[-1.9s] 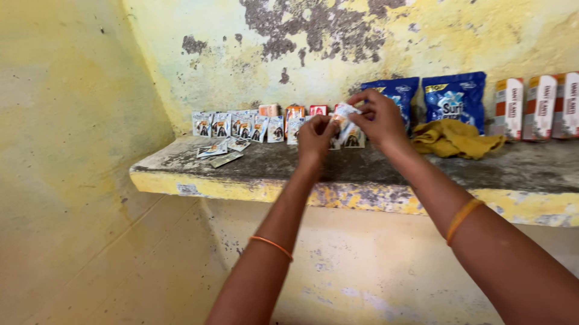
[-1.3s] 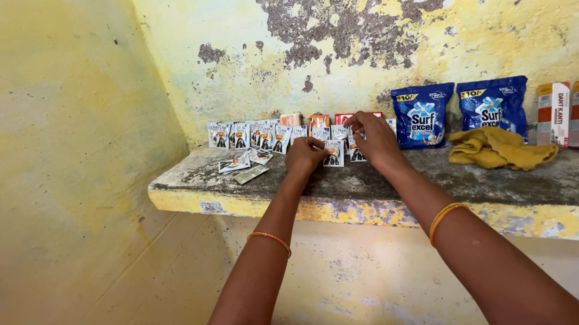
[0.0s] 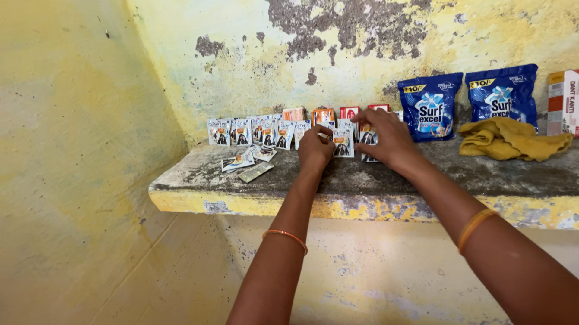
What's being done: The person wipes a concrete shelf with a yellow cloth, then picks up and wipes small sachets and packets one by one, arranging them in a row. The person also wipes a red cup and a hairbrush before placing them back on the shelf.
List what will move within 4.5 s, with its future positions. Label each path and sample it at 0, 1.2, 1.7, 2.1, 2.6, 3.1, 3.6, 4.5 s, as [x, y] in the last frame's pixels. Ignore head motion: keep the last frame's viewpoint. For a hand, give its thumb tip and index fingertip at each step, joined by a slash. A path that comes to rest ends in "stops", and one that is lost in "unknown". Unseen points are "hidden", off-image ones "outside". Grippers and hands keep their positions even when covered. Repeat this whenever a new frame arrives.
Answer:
yellow cloth: [511, 141] [511, 141] [511, 141] [464, 145] [377, 154] [292, 163] [253, 128] [273, 131]
white shampoo sachet: [256, 172] [256, 172] [256, 172] [256, 172] [258, 157] [260, 142] [272, 147] [278, 146]
left hand: [330, 145]/[329, 136] [345, 144]/[333, 125] [341, 142]/[338, 123] [346, 138]/[359, 121] [270, 156]/[268, 150] [255, 148]/[257, 139] [268, 145]/[272, 135] [271, 147]/[276, 133]
right hand: [354, 150]/[354, 121] [386, 152]/[388, 130] [405, 138]/[409, 114] [467, 153]/[464, 129] [377, 159]/[374, 143] [294, 167]/[293, 156] [261, 130]/[257, 119] [273, 135]/[279, 126]

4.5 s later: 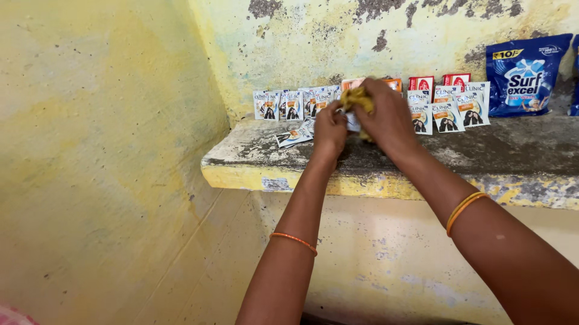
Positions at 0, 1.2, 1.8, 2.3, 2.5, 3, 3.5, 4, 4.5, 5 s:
yellow cloth: [356, 102] [347, 113] [353, 100] [346, 102] [351, 101] [365, 96] [351, 117] [348, 118] [378, 134] [502, 118]
white shampoo sachet: [351, 121] [342, 116] [343, 112] [347, 118] [347, 118] [355, 120] [342, 102] [337, 102] [354, 106] [449, 90]
left hand: [341, 122]/[345, 106] [338, 122]/[335, 99] [339, 109]/[338, 103] [340, 118]/[343, 106] [340, 118]/[340, 104] [348, 122]/[348, 103] [335, 121]/[333, 102] [329, 117]/[325, 100] [343, 111]/[344, 102] [432, 89]/[431, 87]
right hand: [353, 107]/[362, 97] [353, 120]/[354, 105] [353, 105]/[360, 95] [348, 108]/[352, 93] [354, 111]/[357, 92] [360, 103]/[371, 90] [351, 126]/[358, 111] [349, 131]/[349, 111] [394, 143]/[389, 127] [503, 121]/[532, 101]

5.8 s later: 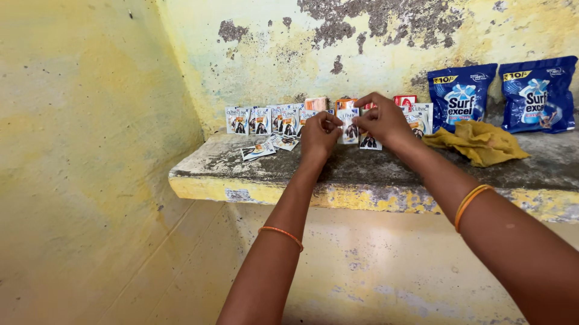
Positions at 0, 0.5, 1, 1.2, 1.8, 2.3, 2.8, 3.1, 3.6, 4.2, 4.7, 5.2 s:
yellow cloth: [478, 143] [478, 143] [478, 143] [478, 143] [478, 143] [478, 143] [478, 143] [478, 143] [478, 143] [478, 143] [461, 118] [397, 107]
white shampoo sachet: [348, 125] [343, 135] [334, 136] stops
white shampoo sachet: [286, 143] [286, 143] [286, 143] [286, 143] [286, 143] [286, 143] [289, 145] [297, 131] [305, 122] [380, 111] [396, 117] [385, 125]
left hand: [340, 131]/[340, 125] [337, 137]/[336, 133] [326, 141]/[328, 133] [328, 143]/[329, 134] [324, 136]/[321, 129] [259, 140]/[259, 127] [270, 152]/[271, 128] [271, 147]/[274, 128] [290, 118]/[294, 128] [378, 99]/[373, 113] [396, 109]/[396, 115] [386, 111]/[391, 110]
right hand: [356, 121]/[360, 112] [346, 140]/[352, 119] [345, 147]/[345, 130] [348, 148]/[346, 131] [345, 140]/[347, 126] [291, 145]/[290, 130] [293, 153]/[294, 145] [292, 137]/[295, 132] [306, 129]/[311, 125] [426, 119]/[432, 107] [466, 127]/[469, 112] [408, 108]/[410, 100]

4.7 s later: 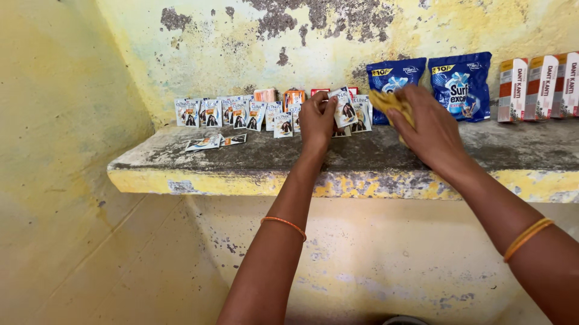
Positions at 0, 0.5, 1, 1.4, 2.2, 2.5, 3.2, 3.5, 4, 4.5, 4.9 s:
yellow cloth: [391, 106] [333, 96] [347, 102] [347, 103] [322, 94] [335, 108] [347, 115] [355, 109] [350, 112] [357, 112] [355, 108]
white shampoo sachet: [343, 107] [334, 115] [325, 100] [328, 101] [328, 94] [329, 91] [336, 108] [339, 115] [332, 111] [334, 102] [338, 104]
left hand: [334, 99]/[336, 104] [326, 100]/[331, 99] [320, 98]/[322, 94] [325, 101]/[326, 96] [322, 105]/[332, 100] [321, 101]/[329, 92] [328, 103]/[337, 98] [337, 108]/[342, 103] [326, 102]/[332, 97] [332, 97]/[336, 96] [342, 94]/[347, 90]
right hand: [388, 112]/[393, 99] [337, 95]/[338, 88] [341, 110]/[348, 98] [346, 108]/[353, 96] [342, 109]/[330, 84] [342, 117]/[341, 98] [346, 115]/[347, 102] [351, 106]/[355, 95] [352, 107]/[352, 98] [352, 101]/[360, 91] [355, 110]/[360, 91]

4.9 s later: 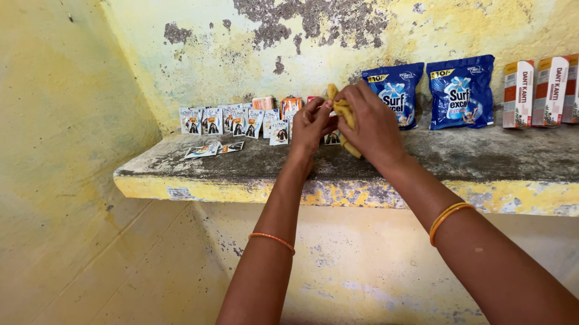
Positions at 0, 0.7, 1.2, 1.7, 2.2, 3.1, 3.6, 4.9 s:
yellow cloth: [343, 116] [333, 123] [336, 134] [339, 124] [343, 122] [341, 138] [341, 133] [368, 126]
white shampoo sachet: [331, 111] [324, 110] [319, 110] [329, 129] [332, 129] [321, 111] [324, 115] [313, 112]
left hand: [329, 102]/[336, 98] [314, 109]/[326, 106] [308, 109]/[319, 105] [322, 113]/[334, 112] [324, 116]/[333, 113] [310, 108]/[318, 104] [317, 112]/[327, 110] [303, 104]/[301, 103]
right hand: [341, 118]/[345, 100] [330, 125]/[330, 110] [332, 131]/[329, 120] [336, 121]/[338, 111] [339, 119]/[340, 111] [334, 138]/[334, 126] [337, 132]/[336, 122] [358, 136]/[367, 120]

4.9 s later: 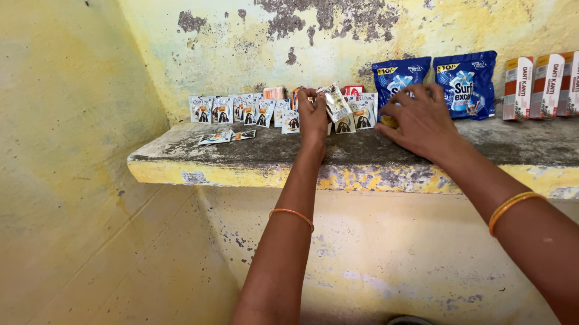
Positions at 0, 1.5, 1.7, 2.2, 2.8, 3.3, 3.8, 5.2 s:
yellow cloth: [389, 117] [377, 124] [377, 124] [377, 124] [377, 124] [377, 124] [377, 124] [391, 132]
white shampoo sachet: [335, 102] [264, 119] [266, 120] [273, 123] stops
white shampoo sachet: [243, 135] [243, 135] [243, 135] [243, 135] [243, 135] [243, 135] [236, 142] [363, 99]
left hand: [322, 95]/[319, 94] [262, 117]/[260, 114] [263, 120]/[261, 115] [266, 123]/[263, 117] [266, 128]/[262, 114] [217, 114]/[221, 107] [213, 124]/[212, 114] [354, 97]/[349, 92]
right hand: [377, 128]/[386, 112] [268, 122]/[270, 114] [275, 122]/[272, 114] [280, 122]/[274, 103] [280, 123]/[273, 103] [256, 118]/[250, 103] [234, 145]/[230, 135] [383, 109]/[387, 101]

